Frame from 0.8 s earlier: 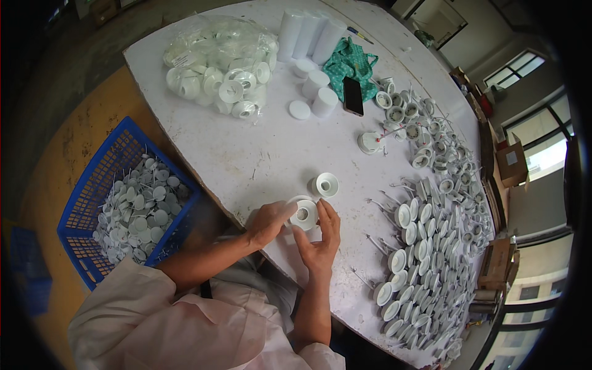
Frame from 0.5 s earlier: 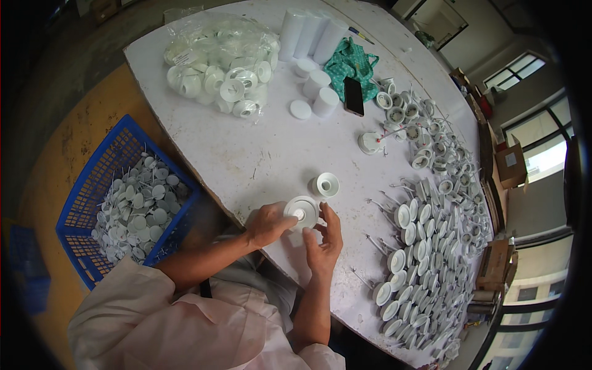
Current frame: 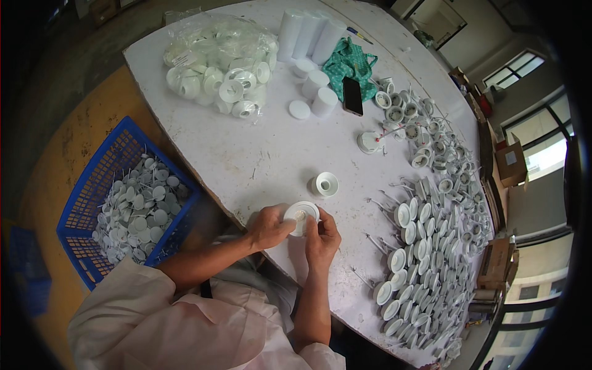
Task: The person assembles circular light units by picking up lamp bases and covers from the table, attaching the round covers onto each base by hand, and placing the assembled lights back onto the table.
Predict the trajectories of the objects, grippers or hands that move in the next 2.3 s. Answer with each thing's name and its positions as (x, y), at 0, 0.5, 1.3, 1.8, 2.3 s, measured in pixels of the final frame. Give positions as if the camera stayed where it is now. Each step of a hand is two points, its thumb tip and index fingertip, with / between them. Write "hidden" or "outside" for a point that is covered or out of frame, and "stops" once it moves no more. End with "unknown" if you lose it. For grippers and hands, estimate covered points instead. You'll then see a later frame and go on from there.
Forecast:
round white light unit: (301, 217) (302, 218) (320, 229) (397, 235) (396, 237)
left hand: (291, 222)/(294, 218) (291, 221)/(294, 218) (306, 235)/(310, 228) (308, 241)/(312, 228) (308, 245)/(313, 235)
right hand: (310, 218)/(313, 209) (309, 218)/(313, 211) (308, 244)/(334, 216) (385, 236)/(406, 230) (389, 241)/(407, 237)

